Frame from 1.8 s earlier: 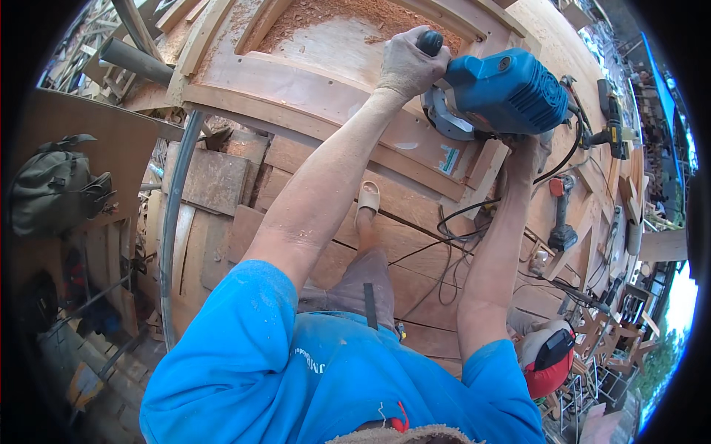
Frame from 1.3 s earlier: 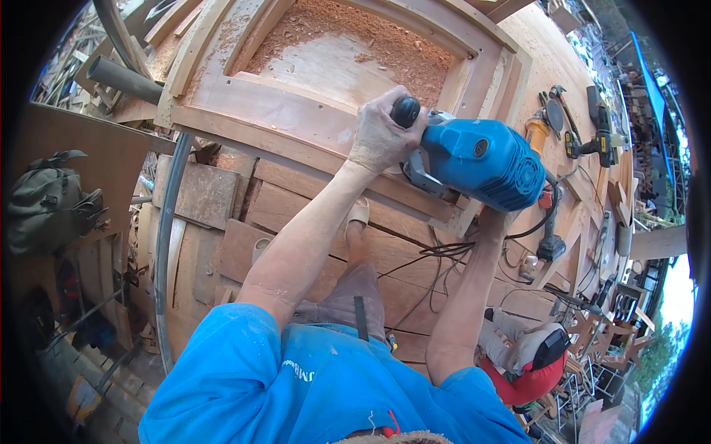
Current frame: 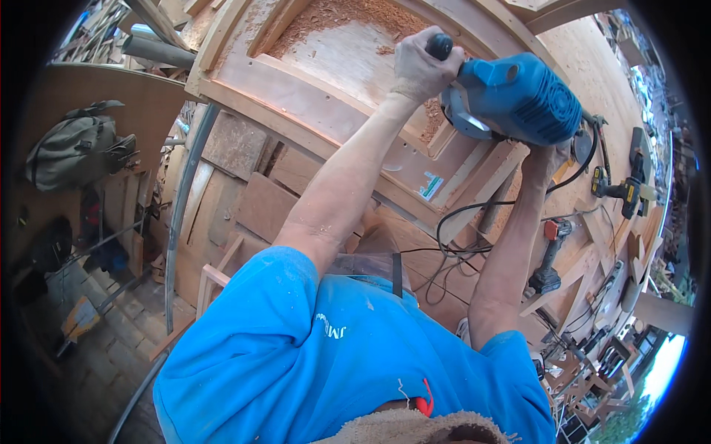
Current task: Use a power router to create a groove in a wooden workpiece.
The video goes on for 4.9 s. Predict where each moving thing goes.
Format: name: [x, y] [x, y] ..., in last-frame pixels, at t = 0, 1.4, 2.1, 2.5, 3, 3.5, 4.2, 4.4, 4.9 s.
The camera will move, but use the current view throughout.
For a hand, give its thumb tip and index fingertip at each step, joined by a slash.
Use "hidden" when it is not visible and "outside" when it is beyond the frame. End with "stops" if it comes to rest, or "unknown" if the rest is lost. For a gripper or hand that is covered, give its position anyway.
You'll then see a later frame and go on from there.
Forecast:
blue power router with black cord: [508, 100] [459, 147] [393, 91] [331, 55] [274, 27] [247, 21] [253, 22] [269, 26] [334, 50]
left hand: [459, 50]/[444, 52] [384, 155]/[378, 163] [315, 108]/[311, 118] [261, 82]/[261, 95] [215, 63]/[214, 70] [191, 54]/[192, 62] [200, 57]/[201, 60] [212, 60]/[211, 63] [264, 79]/[260, 80]
right hand: [542, 125]/[547, 117] [492, 137]/[507, 112] [438, 72]/[449, 46] [380, 28]/[385, 12] outside outside outside outside [381, 21]/[388, 21]

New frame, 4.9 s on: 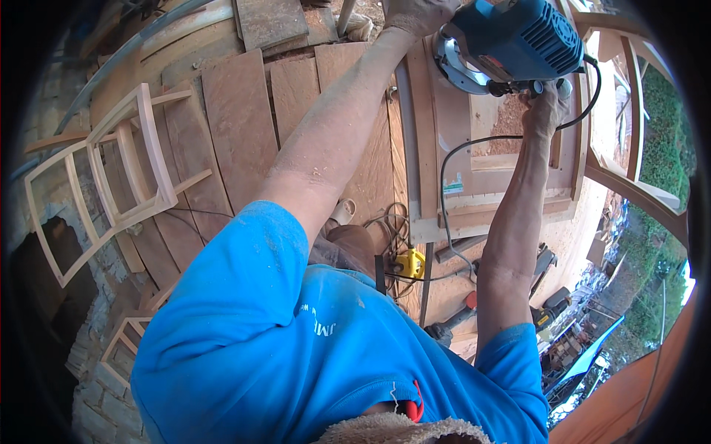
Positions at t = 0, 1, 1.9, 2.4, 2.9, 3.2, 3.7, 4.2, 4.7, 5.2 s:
blue power router with black cord: [509, 44] [513, 114] [515, 150] [517, 151] [518, 123] [517, 100] [512, 51] outside outside outside
left hand: outside [471, 57]/[458, 56] [474, 100]/[461, 92] [468, 105]/[457, 102] [466, 75]/[451, 74] [464, 52]/[450, 48] [450, 6]/[438, 8] outside outside outside
right hand: [547, 71]/[546, 75] [578, 214]/[583, 228] [548, 174]/[553, 170] [551, 176]/[553, 167] [552, 149]/[550, 145] [551, 125]/[553, 123] [554, 82]/[555, 81] [540, 30]/[549, 29] [534, 6]/[541, 4] outside

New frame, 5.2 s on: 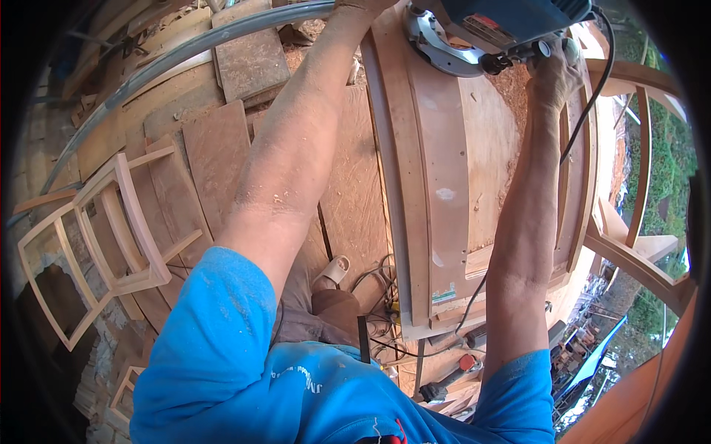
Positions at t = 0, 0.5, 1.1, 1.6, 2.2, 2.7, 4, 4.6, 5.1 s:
blue power router with black cord: [505, 22] [517, 73] [514, 222] [512, 242] [509, 258] [506, 281] [519, 212] [524, 169] [525, 128]
left hand: outside [435, 10]/[422, 15] [455, 185]/[440, 190] [453, 199]/[439, 196] [458, 227]/[446, 220] [459, 260]/[454, 248] [458, 175]/[442, 173] [453, 123]/[438, 121] [449, 74]/[433, 70]
right hand: [553, 33]/[550, 35] [567, 98]/[559, 101] [550, 231]/[549, 227] [520, 292]/[517, 265] [545, 276]/[550, 252] [537, 289]/[543, 269] [554, 223]/[558, 212] [556, 191]/[561, 181] [559, 155]/[566, 146]

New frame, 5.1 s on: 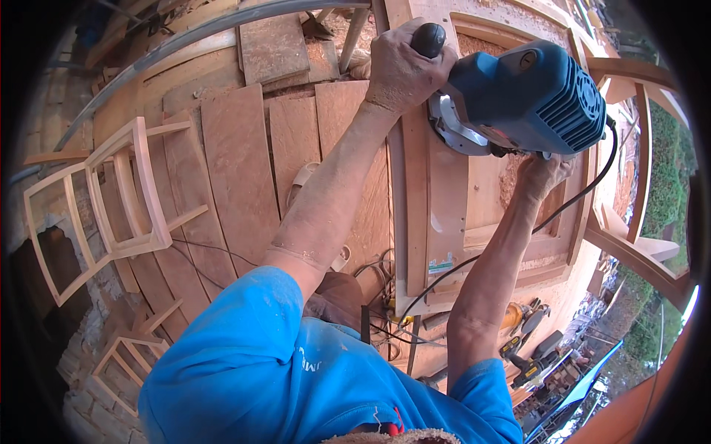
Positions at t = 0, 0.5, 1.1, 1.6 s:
blue power router with black cord: [519, 100] [510, 46] [497, 8] [488, 3]
left hand: [447, 45]/[434, 43] outside outside outside
right hand: [555, 134]/[562, 127] [551, 83]/[558, 79] [529, 36]/[542, 29] [533, 23]/[537, 25]

